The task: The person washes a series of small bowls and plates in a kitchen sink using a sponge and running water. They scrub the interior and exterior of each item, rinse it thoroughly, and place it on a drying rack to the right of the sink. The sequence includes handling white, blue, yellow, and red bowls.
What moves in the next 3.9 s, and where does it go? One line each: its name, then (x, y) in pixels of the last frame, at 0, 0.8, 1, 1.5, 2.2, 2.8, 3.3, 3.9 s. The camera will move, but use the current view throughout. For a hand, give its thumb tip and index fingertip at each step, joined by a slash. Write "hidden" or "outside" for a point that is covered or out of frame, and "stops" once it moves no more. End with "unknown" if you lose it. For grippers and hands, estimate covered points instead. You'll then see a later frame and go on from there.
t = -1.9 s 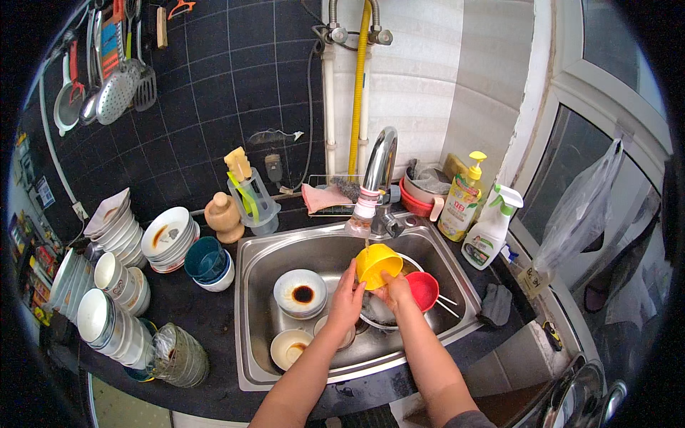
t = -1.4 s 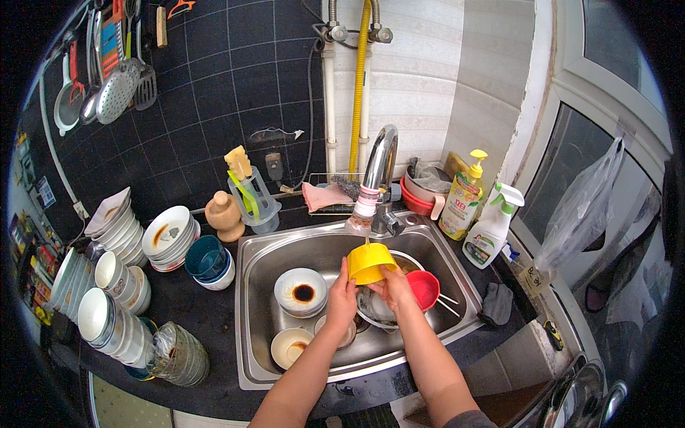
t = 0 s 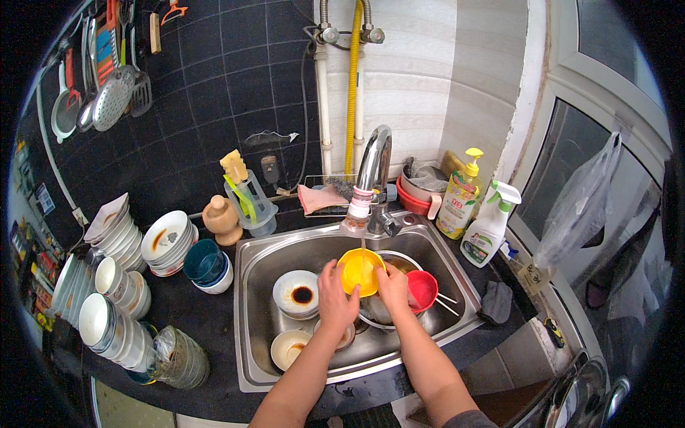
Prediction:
yellow plastic bowl: (361, 272) (358, 269) (365, 276) (350, 269) (358, 267) (345, 273) (366, 289) (320, 272)
left hand: (356, 287)/(344, 266) (359, 285)/(356, 276) (366, 291)/(364, 281) (336, 275)/(346, 264) (337, 274)/(352, 272) (337, 280)/(329, 272) (351, 283)/(356, 286) (323, 284)/(310, 257)
right hand: (379, 267)/(381, 261) (355, 278)/(359, 258) (360, 270)/(366, 254) (358, 270)/(357, 264) (377, 261)/(370, 255) (354, 294)/(346, 287) (390, 271)/(382, 265) (366, 276)/(358, 269)

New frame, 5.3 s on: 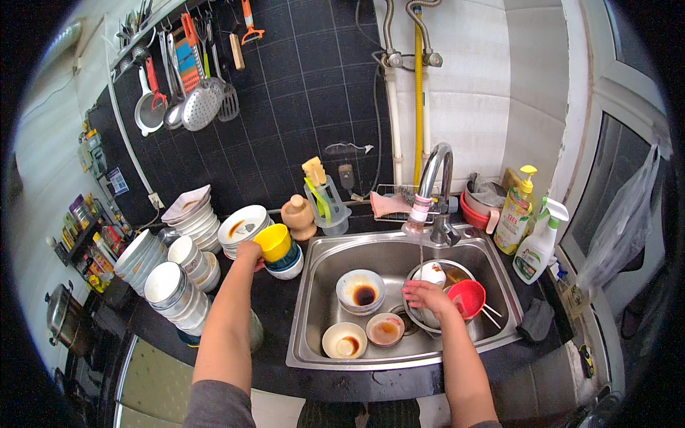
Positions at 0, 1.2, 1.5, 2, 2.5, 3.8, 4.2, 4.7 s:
red plastic bowl: (466, 299) (466, 299) (465, 301) (460, 277) (412, 282) (414, 271) (418, 277) (407, 272)
left hand: (256, 249)/(262, 256) (385, 286)/(384, 285) (385, 295)/(386, 294) (392, 298)/(391, 297) (389, 298)/(390, 297) (410, 281)/(411, 276) (412, 291)/(413, 283) (397, 276)/(402, 266)
right hand: (412, 289)/(406, 284) (467, 262)/(466, 257) (485, 294)/(494, 289) (481, 277)/(485, 277) (429, 280)/(431, 278) (423, 270)/(428, 259) (409, 277)/(419, 256) (424, 267)/(421, 262)

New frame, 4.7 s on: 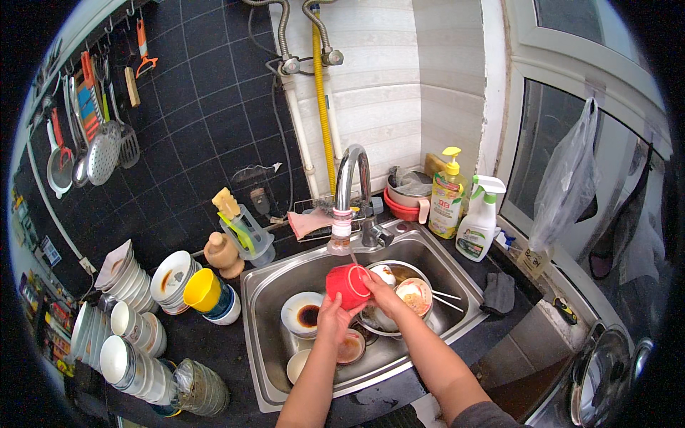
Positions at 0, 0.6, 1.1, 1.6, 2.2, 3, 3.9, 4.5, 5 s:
red plastic bowl: (348, 286) (356, 290) (349, 286) (359, 284) (360, 299) (352, 289) (360, 293) (356, 289) (356, 290)
left hand: (339, 292)/(341, 280) (343, 294)/(350, 283) (327, 291)/(342, 286) (372, 300)/(359, 277) (350, 289)/(350, 277) (367, 302)/(346, 291) (370, 307)/(349, 293) (364, 301)/(344, 290) (353, 295)/(346, 288)
right hand: (364, 275)/(361, 270) (371, 268)/(363, 274) (371, 274)/(360, 274) (365, 280)/(359, 277) (361, 283)/(354, 285) (364, 276)/(356, 267) (364, 273)/(361, 266) (368, 269)/(362, 269) (358, 277)/(361, 274)

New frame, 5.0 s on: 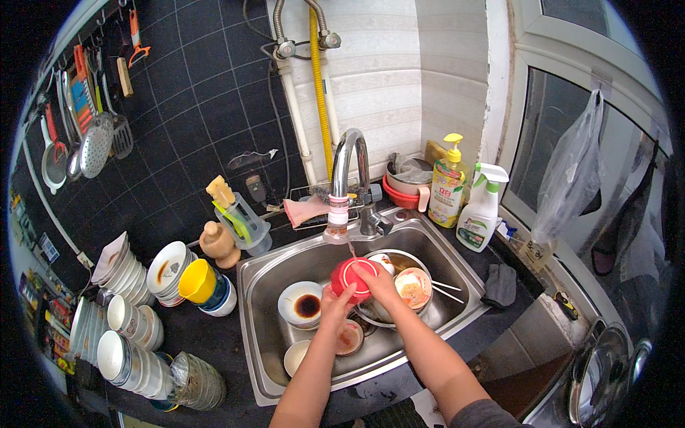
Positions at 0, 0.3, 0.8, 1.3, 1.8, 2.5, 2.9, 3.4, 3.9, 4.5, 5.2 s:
red plastic bowl: (354, 279) (349, 279) (362, 268) (353, 273) (356, 276) (358, 280) (357, 279) (352, 289) (349, 281) (348, 286) (356, 285)
left hand: (351, 284)/(345, 278) (329, 279)/(340, 272) (367, 290)/(342, 272) (354, 280)/(330, 265) (335, 277)/(343, 272) (346, 285)/(344, 283) (344, 286)/(341, 282) (339, 284)/(331, 276) (351, 291)/(322, 276) (340, 295)/(332, 275) (349, 287)/(339, 275)
right hand: (357, 266)/(360, 263) (366, 260)/(356, 266) (378, 259)/(369, 257) (368, 265)/(360, 262) (362, 270)/(356, 267) (353, 306)/(347, 286) (349, 305)/(344, 290) (363, 289)/(374, 282) (359, 285)/(366, 287) (362, 276)/(362, 270) (369, 282)/(368, 288)

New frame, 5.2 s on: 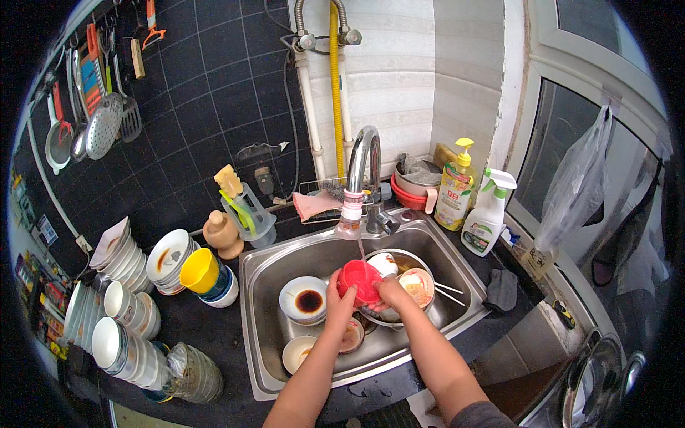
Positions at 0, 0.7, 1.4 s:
red plastic bowl: (360, 282) (367, 275) (363, 268)
left hand: (352, 284)/(343, 272) (356, 287)/(343, 262) (352, 282)/(338, 258)
right hand: (372, 281)/(370, 286) (376, 277)/(371, 279) (376, 268)/(370, 268)

